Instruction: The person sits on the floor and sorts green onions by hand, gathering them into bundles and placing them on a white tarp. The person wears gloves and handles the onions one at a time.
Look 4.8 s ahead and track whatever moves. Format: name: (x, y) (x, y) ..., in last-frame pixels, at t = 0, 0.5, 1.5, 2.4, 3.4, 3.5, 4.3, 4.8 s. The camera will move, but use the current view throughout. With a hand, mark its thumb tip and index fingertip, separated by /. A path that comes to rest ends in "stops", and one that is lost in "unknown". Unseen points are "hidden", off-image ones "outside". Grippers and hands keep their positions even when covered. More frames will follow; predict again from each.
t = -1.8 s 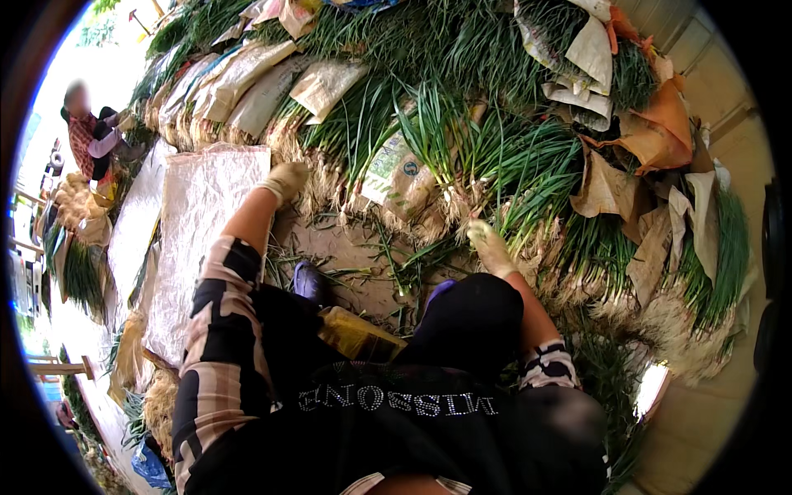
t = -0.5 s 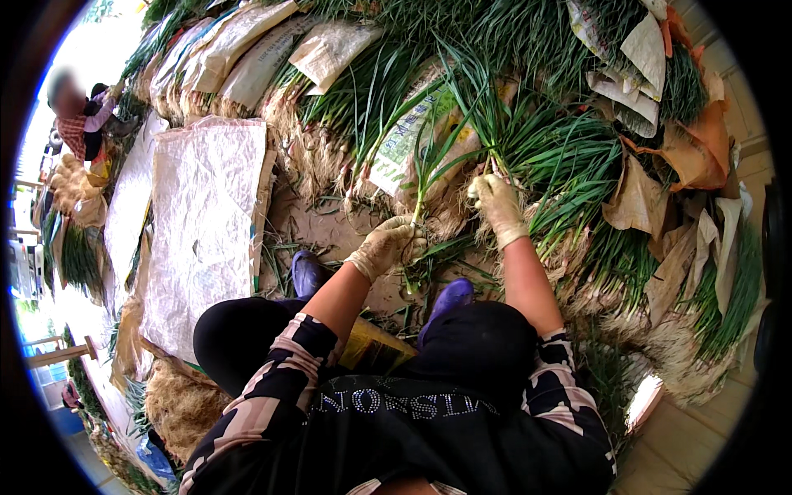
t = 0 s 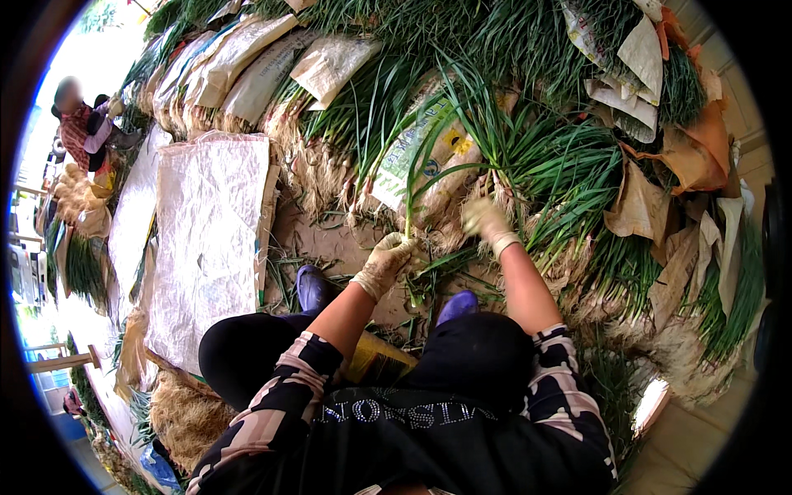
single green onion: (410, 198) (427, 191) (359, 181) hidden hidden hidden hidden hidden
bunch of green onions: hidden hidden hidden (425, 219) (394, 210) (394, 212) (402, 214) (417, 209)
left hand: (416, 242)/(415, 245) (422, 248)/(416, 248) (380, 216)/(391, 206) (429, 257)/(438, 254) (400, 251)/(418, 251) (400, 250)/(416, 253) (403, 250)/(417, 252) (418, 240)/(432, 248)
right hand: (460, 234)/(461, 231) (412, 212)/(430, 218) (446, 224)/(446, 225) (450, 234)/(450, 239) (434, 246)/(437, 211) (419, 236)/(422, 205) (451, 249)/(449, 203) (442, 221)/(437, 221)

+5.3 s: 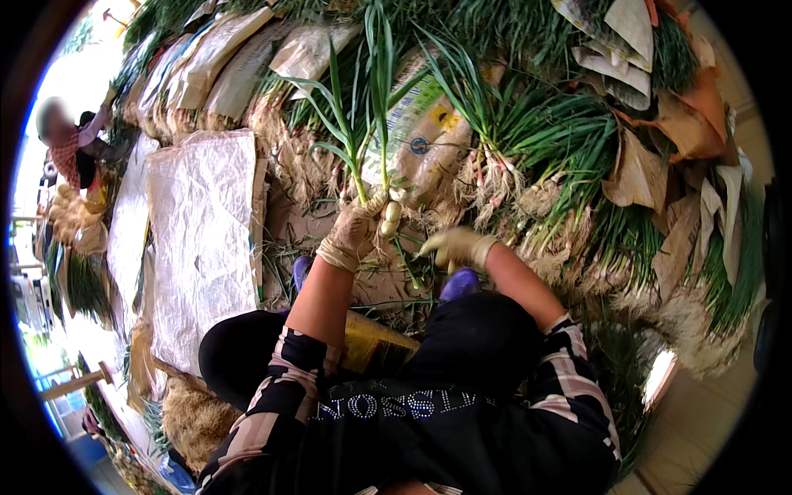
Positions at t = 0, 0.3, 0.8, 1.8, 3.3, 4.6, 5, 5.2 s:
bunch of green onions: (368, 158) (378, 168) (374, 167) (358, 183) (367, 186) (365, 178) (385, 179) (392, 185)
left hand: (382, 192)/(394, 193) (386, 198)/(398, 206) (396, 204)/(408, 200) (394, 200)/(410, 192) (396, 218)/(410, 211) (393, 194)/(407, 194) (416, 201)/(424, 196) (422, 208)/(427, 203)
right hand: (433, 254)/(428, 247) (406, 194)/(398, 180) (448, 238)/(447, 235) (499, 158)/(484, 173) (399, 175)/(405, 164) (482, 137)/(491, 118) (447, 166)/(444, 171) (444, 175)/(455, 179)

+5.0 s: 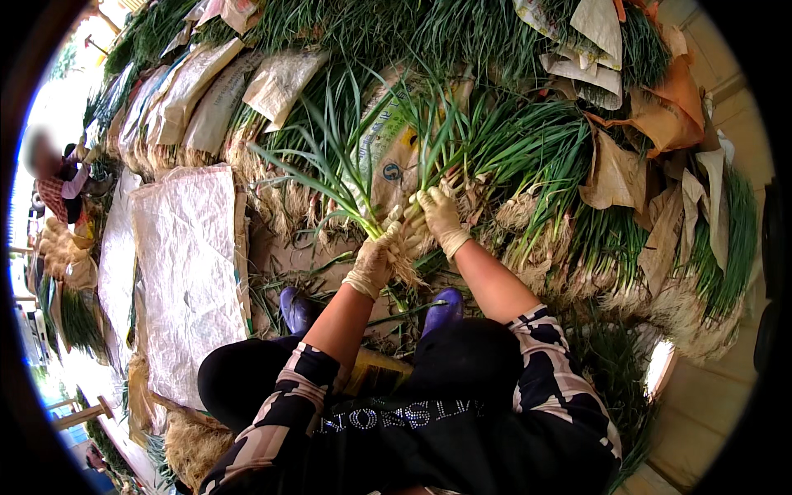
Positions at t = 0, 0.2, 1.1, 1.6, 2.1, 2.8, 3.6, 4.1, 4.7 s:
bunch of green onions: (363, 208) (370, 213) (351, 211) (327, 198) (304, 208) (317, 211) (348, 220) (344, 217) (329, 205)
left hand: (395, 228)/(402, 221) (400, 234)/(406, 228) (368, 237)/(378, 233) (355, 232)/(358, 206) (335, 223)/(339, 207) (349, 221)/(359, 210) (377, 239)/(385, 228) (382, 242)/(388, 235) (355, 220)/(368, 212)
right hand: (423, 190)/(421, 195) (421, 199)/(432, 202) (378, 225)/(372, 216) (404, 284)/(399, 275) (403, 177)/(405, 167) (497, 188)/(507, 196) (397, 249)/(391, 251) (388, 213)/(396, 212) (423, 274)/(428, 271)

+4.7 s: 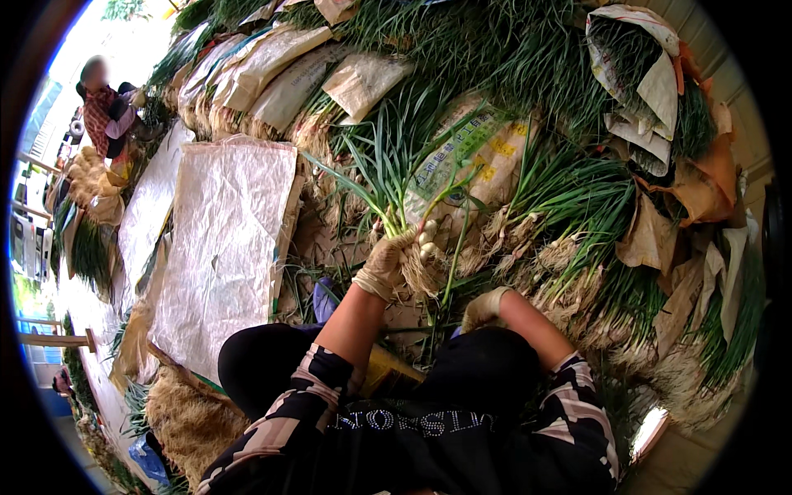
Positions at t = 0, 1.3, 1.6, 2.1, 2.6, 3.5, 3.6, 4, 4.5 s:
bunch of green onions: (392, 208) (390, 206) (386, 208) (406, 197) (415, 215) (407, 211) (409, 210) (425, 214) (431, 205)
left hand: (414, 227)/(427, 223) (412, 224)/(420, 217) (406, 226)/(416, 223) (430, 236)/(443, 230) (453, 251)/(459, 239) (425, 234)/(435, 243) (428, 234)/(436, 243) (442, 258)/(447, 257) (446, 253)/(448, 257)
right hand: (459, 293)/(464, 291) (492, 232)/(511, 211) (463, 332)/(461, 317) (485, 245)/(488, 252) (465, 227)/(465, 238) (442, 258)/(437, 243) (433, 258)/(430, 250) (460, 230)/(470, 202) (461, 230)/(464, 230)

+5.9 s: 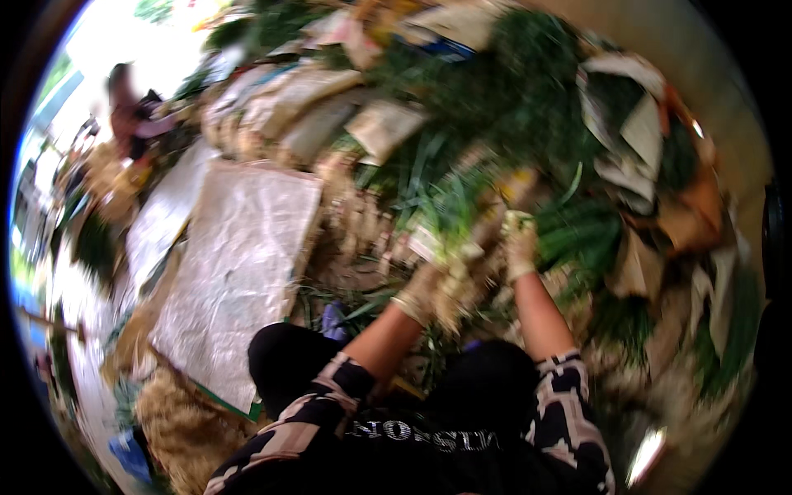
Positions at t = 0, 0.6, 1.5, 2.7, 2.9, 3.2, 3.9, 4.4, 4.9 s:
bunch of green onions: (450, 233) (408, 234) (426, 226) (441, 252) (443, 254) (449, 252) (449, 258) (467, 239) (449, 248)
left hand: (454, 252)/(469, 251) (427, 261)/(431, 263) (444, 257)/(451, 261) (455, 294)/(458, 297) (459, 288)/(464, 289) (463, 285)/(465, 286) (457, 294)/(459, 296) (468, 274)/(475, 275) (455, 286)/(456, 290)
right hand: (505, 220)/(502, 221) (491, 250)/(496, 235) (585, 305)/(588, 285) (504, 291)/(509, 300) (512, 286)/(508, 294) (471, 301)/(472, 298) (468, 283)/(470, 279) (464, 311)/(456, 312) (490, 296)/(487, 301)

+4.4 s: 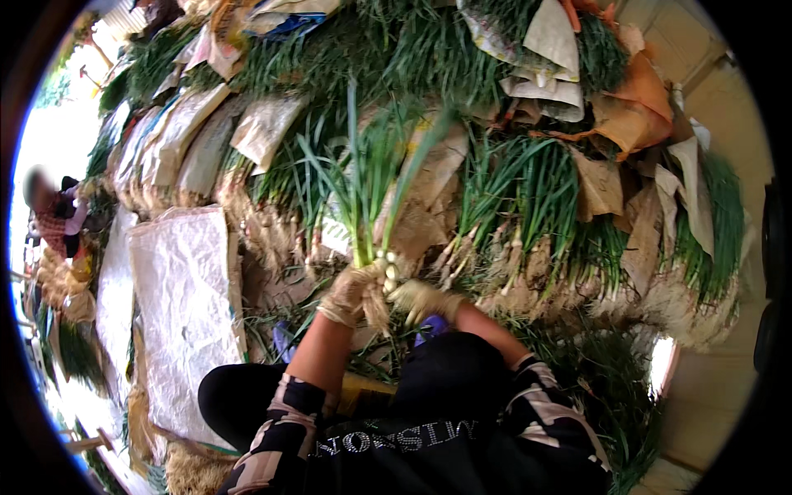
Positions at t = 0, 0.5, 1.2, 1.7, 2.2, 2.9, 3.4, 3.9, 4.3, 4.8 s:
bunch of green onions: (365, 220) (354, 235) (361, 238) (374, 242) (355, 216) (340, 217) (330, 236) (356, 215) (383, 223) (365, 230)
left hand: (380, 258)/(390, 255) (375, 272)/(379, 275) (389, 283)/(391, 281) (395, 284)/(398, 291) (366, 280)/(377, 271) (365, 260)/(384, 264) (352, 267)/(360, 266) (392, 257)/(399, 253) (400, 266)/(403, 261) (386, 275)/(387, 268)
right hand: (404, 288)/(398, 291) (428, 262)/(427, 268) (416, 264)/(417, 250) (448, 291)/(437, 286) (458, 248)/(460, 249) (432, 272)/(434, 274) (440, 255)/(444, 256) (445, 252)/(451, 248) (448, 259)/(442, 258) (421, 253)/(424, 252)

